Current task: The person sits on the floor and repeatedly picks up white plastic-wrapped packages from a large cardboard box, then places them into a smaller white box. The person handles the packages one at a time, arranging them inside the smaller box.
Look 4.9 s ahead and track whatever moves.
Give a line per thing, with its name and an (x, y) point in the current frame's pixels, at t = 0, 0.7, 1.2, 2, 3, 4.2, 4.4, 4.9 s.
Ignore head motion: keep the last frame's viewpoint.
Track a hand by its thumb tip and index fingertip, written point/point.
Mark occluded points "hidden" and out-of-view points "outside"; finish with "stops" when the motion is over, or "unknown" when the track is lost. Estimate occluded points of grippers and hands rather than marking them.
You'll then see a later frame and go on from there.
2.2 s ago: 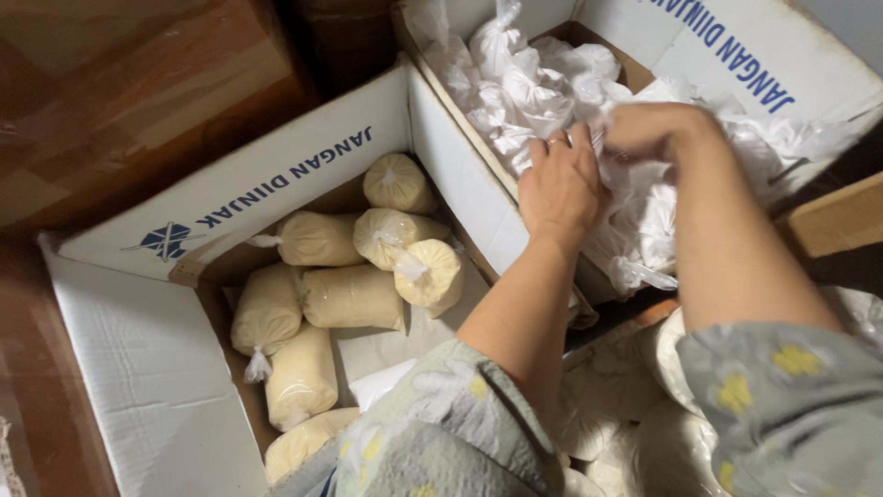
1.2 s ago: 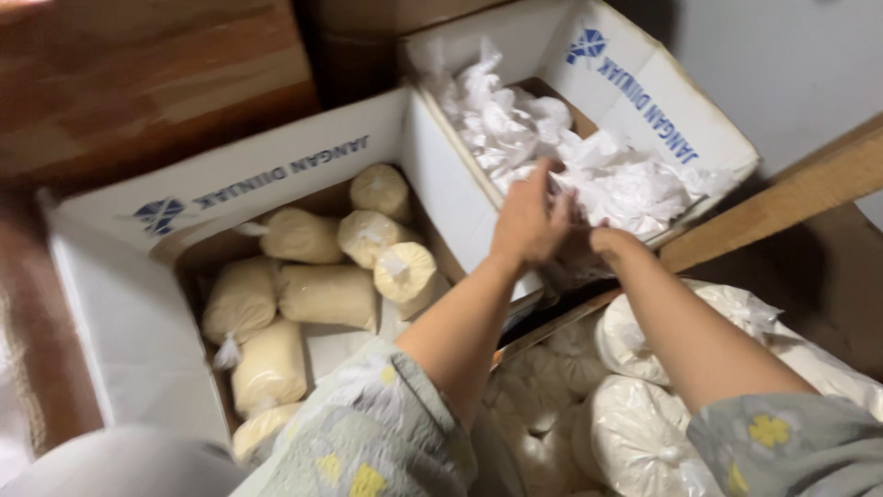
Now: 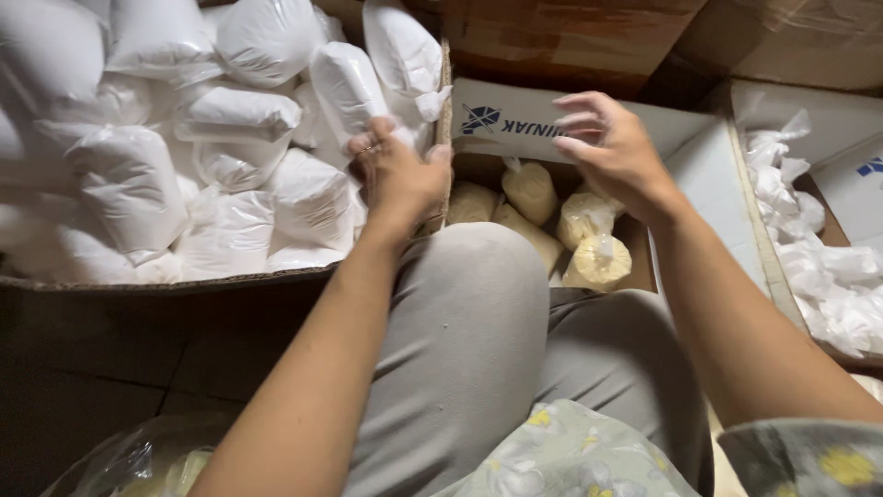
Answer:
white powder bag: (312, 197) (276, 201) (282, 196) (305, 163) (619, 110) outside outside outside
left hand: (446, 157)/(387, 125) (359, 205)/(304, 186) (330, 178)/(328, 190) (213, 133)/(259, 118) (581, 78)/(532, 94) (848, 209)/(801, 198) (843, 201)/(793, 158) (835, 245)/(837, 211)
right hand: (557, 144)/(558, 109) (349, 202)/(353, 202) (357, 178)/(368, 169) (348, 108)/(372, 145) (655, 105)/(643, 74) outside/(847, 249) outside/(882, 258) outside

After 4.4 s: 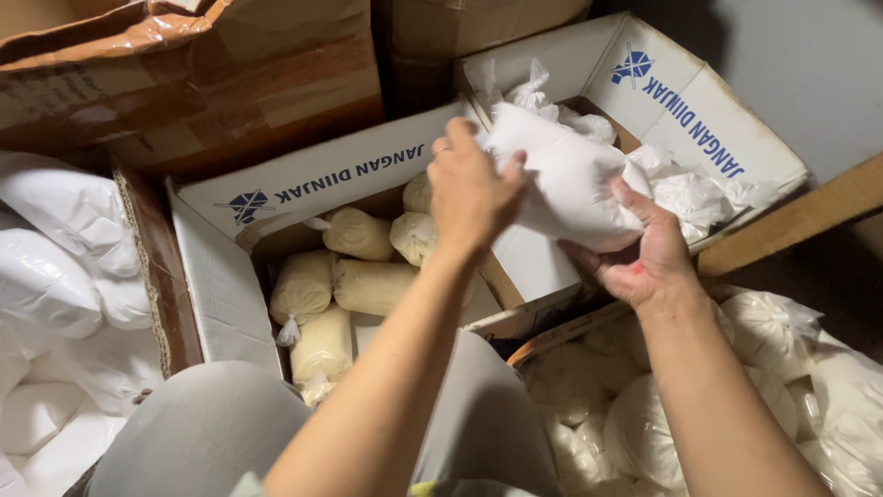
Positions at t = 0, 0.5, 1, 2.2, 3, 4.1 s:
white powder bag: (566, 179) (612, 132) (614, 126) (553, 77) (554, 86) (554, 86)
left hand: (523, 156)/(472, 133) (576, 172)/(562, 141) (550, 149)/(542, 146) (550, 158)/(543, 158) (548, 151)/(542, 154) (545, 151)/(542, 156)
right hand: (621, 182)/(599, 176) (666, 142)/(647, 141) (652, 123)/(650, 130) (553, 98)/(581, 71) (553, 119)/(546, 110) (647, 158)/(691, 146)

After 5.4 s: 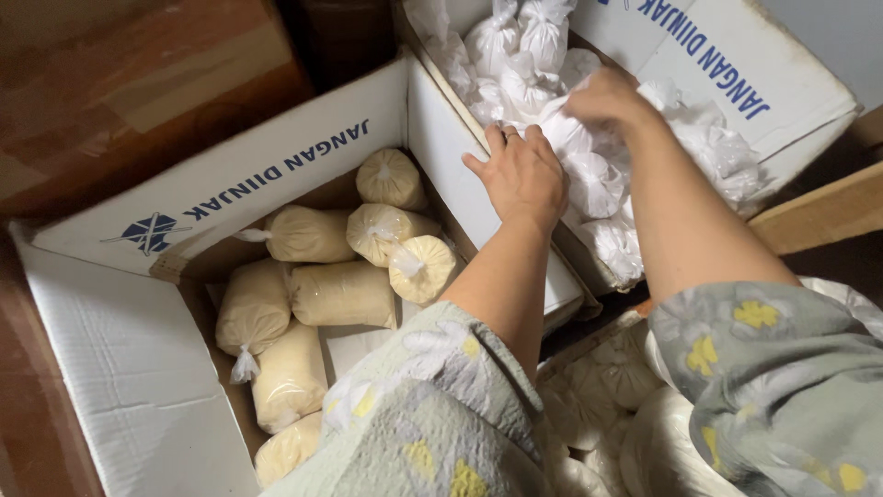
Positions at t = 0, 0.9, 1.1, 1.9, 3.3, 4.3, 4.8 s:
left hand: (536, 138)/(532, 145) (542, 140)/(537, 135) (544, 141)/(543, 134) (566, 158)/(545, 134) outside (52, 481)/(68, 473) (47, 456)/(65, 450)
right hand: (567, 108)/(578, 107) (594, 75)/(572, 87) (558, 93)/(549, 115) (571, 108)/(573, 122) (173, 319)/(194, 281) outside outside/(2, 459)

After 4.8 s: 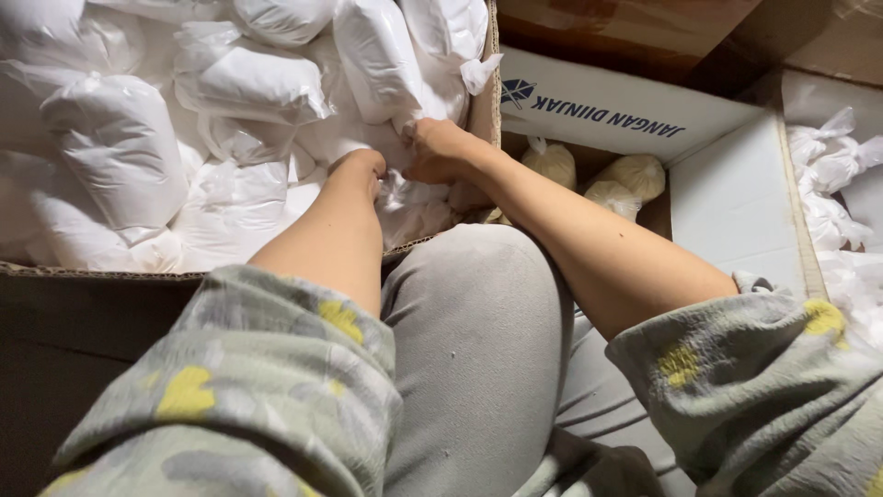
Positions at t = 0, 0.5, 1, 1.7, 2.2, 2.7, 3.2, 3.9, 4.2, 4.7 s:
white powder bag: (353, 138) (372, 149) (411, 151) (533, 117) (650, 128) (760, 135) (809, 146) outside outside outside
left hand: (380, 166)/(380, 171) (376, 120)/(386, 124) (378, 51)/(388, 85) (440, 64)/(469, 104) (599, 102)/(575, 95) (729, 65)/(691, 87) (790, 61)/(740, 106) (824, 113)/(786, 126) (841, 130)/(803, 134) (852, 163)/(814, 155)
right hand: (407, 179)/(407, 146) (395, 207)/(389, 121) (441, 122)/(436, 84) (673, 106)/(659, 56) (837, 107)/(656, 96) (874, 157)/(756, 134) outside/(802, 159) outside outside outside

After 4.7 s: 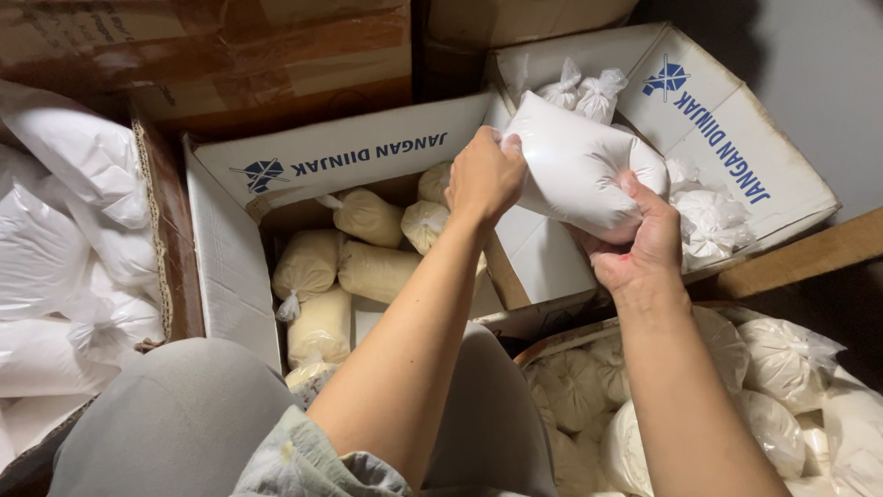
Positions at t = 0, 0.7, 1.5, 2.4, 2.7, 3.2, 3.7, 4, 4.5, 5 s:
white powder bag: (582, 168) (648, 139) (666, 164) (719, 141) (679, 136) (640, 141) (624, 131) (621, 129) (630, 134) (630, 134)
left hand: (514, 138)/(498, 137) (591, 128)/(548, 104) (583, 185)/(574, 190) (591, 202)/(579, 192) (594, 197)/(575, 191) (595, 198)/(577, 192) (593, 197)/(576, 195) (594, 197)/(578, 195) (610, 204)/(597, 195) (577, 233)/(577, 205)
right hand: (629, 173)/(612, 168) (701, 160)/(684, 154) (711, 172)/(701, 172) (752, 137)/(762, 155) (695, 127)/(731, 144) (645, 141)/(670, 128) (623, 136)/(647, 137) (605, 135)/(636, 129) (629, 127)/(674, 116) (632, 111)/(671, 88)

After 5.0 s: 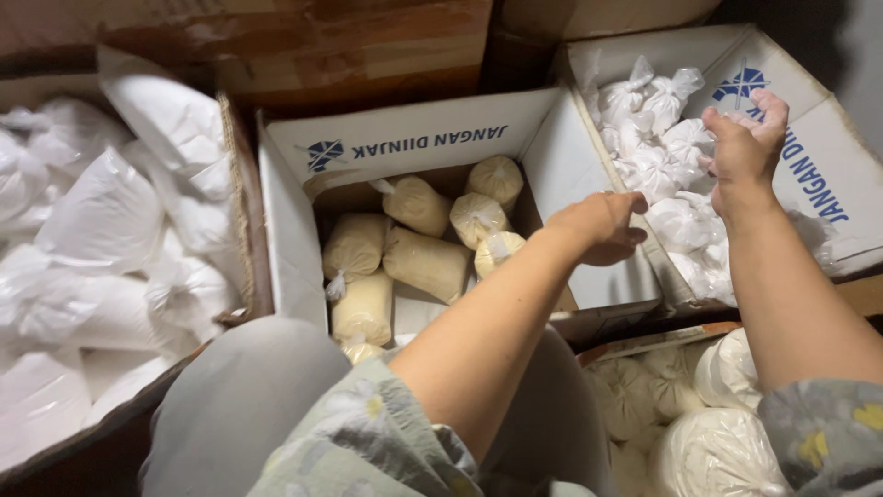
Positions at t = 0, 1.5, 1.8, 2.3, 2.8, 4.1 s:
white powder bag: (94, 309) (94, 309) (94, 309) (73, 281) (136, 268) (182, 201)
left hand: (642, 237)/(642, 208) (110, 241)/(75, 189) (42, 271)/outside (72, 351)/(18, 300) (123, 307)/(44, 303) outside
right hand: (709, 114)/(754, 93) (2, 171)/(2, 108) outside outside outside (54, 268)/(71, 177)

